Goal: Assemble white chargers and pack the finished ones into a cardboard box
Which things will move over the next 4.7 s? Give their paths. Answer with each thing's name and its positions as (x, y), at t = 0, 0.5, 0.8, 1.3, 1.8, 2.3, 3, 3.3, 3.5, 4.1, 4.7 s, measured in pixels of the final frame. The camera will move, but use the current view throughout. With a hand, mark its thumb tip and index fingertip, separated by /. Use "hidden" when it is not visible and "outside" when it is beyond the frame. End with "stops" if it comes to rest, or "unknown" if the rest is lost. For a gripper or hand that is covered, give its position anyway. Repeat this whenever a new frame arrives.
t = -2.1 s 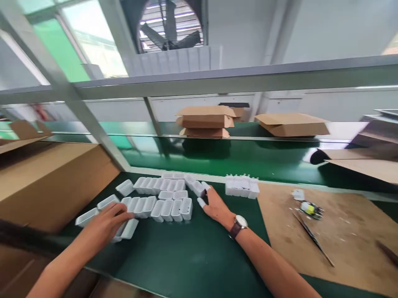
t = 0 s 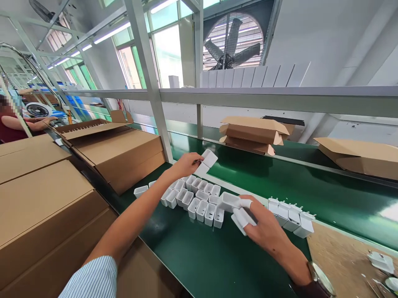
pair of white charger shells: (235, 206) (181, 224) (166, 228) (164, 221) (163, 222) (179, 229) (176, 209) stops
pair of white charger shells: (206, 162) (154, 223) (157, 217) (155, 218) (150, 230) (163, 236) (160, 206) stops
left hand: (197, 163)/(204, 165) (147, 219)/(156, 221) (153, 213)/(160, 212) (153, 217)/(158, 206) (153, 243)/(151, 236) (161, 247)/(159, 247) (164, 218)/(160, 188) (165, 218)/(162, 187) (159, 204)/(159, 185) (177, 173)/(179, 168) (191, 173)/(192, 176)
right hand: (239, 211)/(234, 208) (193, 240)/(189, 232) (168, 250)/(172, 235) (169, 245)/(166, 235) (177, 244)/(171, 231) (191, 248)/(185, 246) (186, 223)/(178, 223) (183, 224)/(175, 222) (189, 222)/(183, 219) (203, 190)/(203, 181) (216, 193)/(222, 187)

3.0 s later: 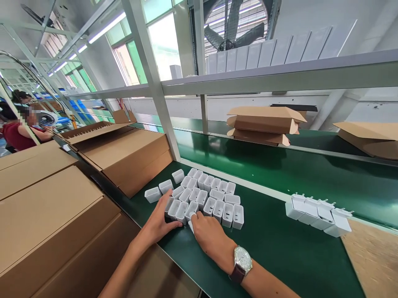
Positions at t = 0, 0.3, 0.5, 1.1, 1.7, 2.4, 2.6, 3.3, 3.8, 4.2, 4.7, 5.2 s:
pair of white charger shells: (225, 197) (225, 197) (225, 197) (218, 193) (223, 197) (221, 197) (221, 195) (245, 195) (250, 207) (252, 206) (261, 209) (261, 209)
row of white charger shells: (223, 213) (223, 213) (223, 213) (223, 213) (223, 213) (223, 213) (223, 213) (223, 213) (223, 213) (223, 213) (218, 211) (214, 209)
left hand: (178, 220)/(171, 189) (179, 220)/(173, 188) (172, 207)/(170, 186) (188, 172)/(189, 166) (203, 171)/(203, 174) (176, 203)/(178, 187) (181, 183)/(185, 177) (191, 184)/(191, 177) (210, 182)/(211, 181) unknown
right hand: (202, 225)/(194, 225) (199, 226)/(190, 225) (205, 224)/(199, 221) (217, 189)/(216, 179) (233, 192)/(237, 184) (237, 213)/(233, 201) (239, 203)/(227, 204) (263, 198)/(251, 201) (256, 208)/(251, 208) (252, 210)/(250, 206) (244, 228)/(238, 221) (235, 227)/(228, 220)

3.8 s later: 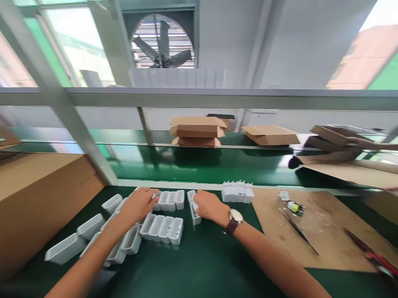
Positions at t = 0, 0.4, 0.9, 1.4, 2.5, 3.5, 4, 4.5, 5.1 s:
pair of white charger shells: (194, 207) (194, 205) (199, 205) (199, 205) (199, 205) (168, 252) (167, 240) (156, 225) (148, 223)
row of white charger shells: (162, 228) (162, 228) (164, 225) (162, 225) (165, 208) stops
right hand: (201, 205)/(197, 207) (198, 209)/(196, 206) (193, 228)/(187, 225) (186, 231)/(179, 228) (185, 216)/(178, 209) (176, 275)/(166, 259) (165, 261)/(167, 257) (152, 244)/(155, 240) (157, 236)/(149, 237)

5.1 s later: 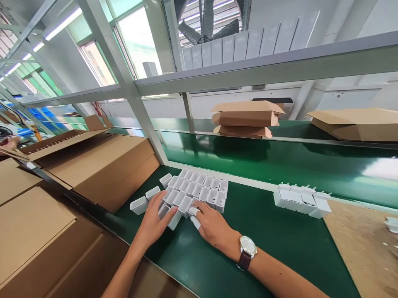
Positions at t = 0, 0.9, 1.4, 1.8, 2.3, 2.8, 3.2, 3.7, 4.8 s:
white charger shell: (166, 180) (166, 180) (166, 180) (169, 182) (165, 178) (219, 225) (215, 221) (216, 219) (217, 218)
pair of white charger shells: (146, 199) (149, 196) (208, 229) (215, 217) (215, 217) hidden hidden hidden hidden
left hand: (171, 205)/(165, 193) (146, 197)/(147, 190) (205, 234)/(205, 223) (177, 182)/(177, 178) (167, 175)/(163, 180) (225, 237)/(221, 237) (180, 221)/(160, 196) (180, 208)/(155, 193) (179, 162)/(181, 167)
right hand: (200, 221)/(193, 219) (221, 237)/(213, 233) (230, 219)/(225, 217) (224, 233)/(223, 234) (220, 236)/(213, 220) (236, 210)/(229, 210) (219, 235)/(222, 221) (222, 233)/(220, 218) (226, 194)/(225, 185)

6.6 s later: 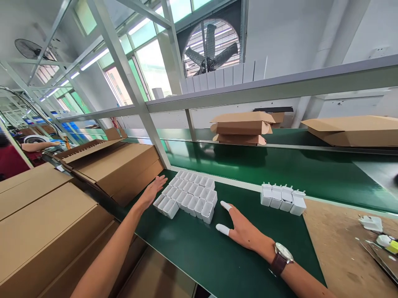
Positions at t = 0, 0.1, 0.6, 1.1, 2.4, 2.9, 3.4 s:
white charger shell: (208, 212) (208, 212) (209, 211) hidden hidden (248, 219) hidden
row of white charger shells: (201, 194) (201, 194) (203, 193) (204, 195) (233, 200) stops
left hand: (158, 175)/(165, 175) (158, 169)/(170, 171) (165, 167)/(181, 170) (166, 168)/(180, 171) (181, 174)/(195, 175) (180, 176)/(192, 178) (184, 180)/(193, 179)
right hand: (219, 226)/(219, 203) (219, 226)/(219, 203) (205, 223)/(216, 189) unknown

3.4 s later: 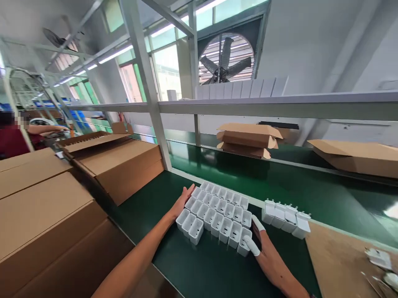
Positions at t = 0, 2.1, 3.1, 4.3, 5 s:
white charger shell: hidden hidden (275, 277) (265, 268) (265, 267)
circuit board with plug cap: hidden hidden outside (294, 278) (294, 288)
left hand: (186, 184)/(194, 184) (269, 282)/(265, 265) (271, 292)/(274, 285) (266, 280)/(269, 252) (266, 284)/(269, 249)

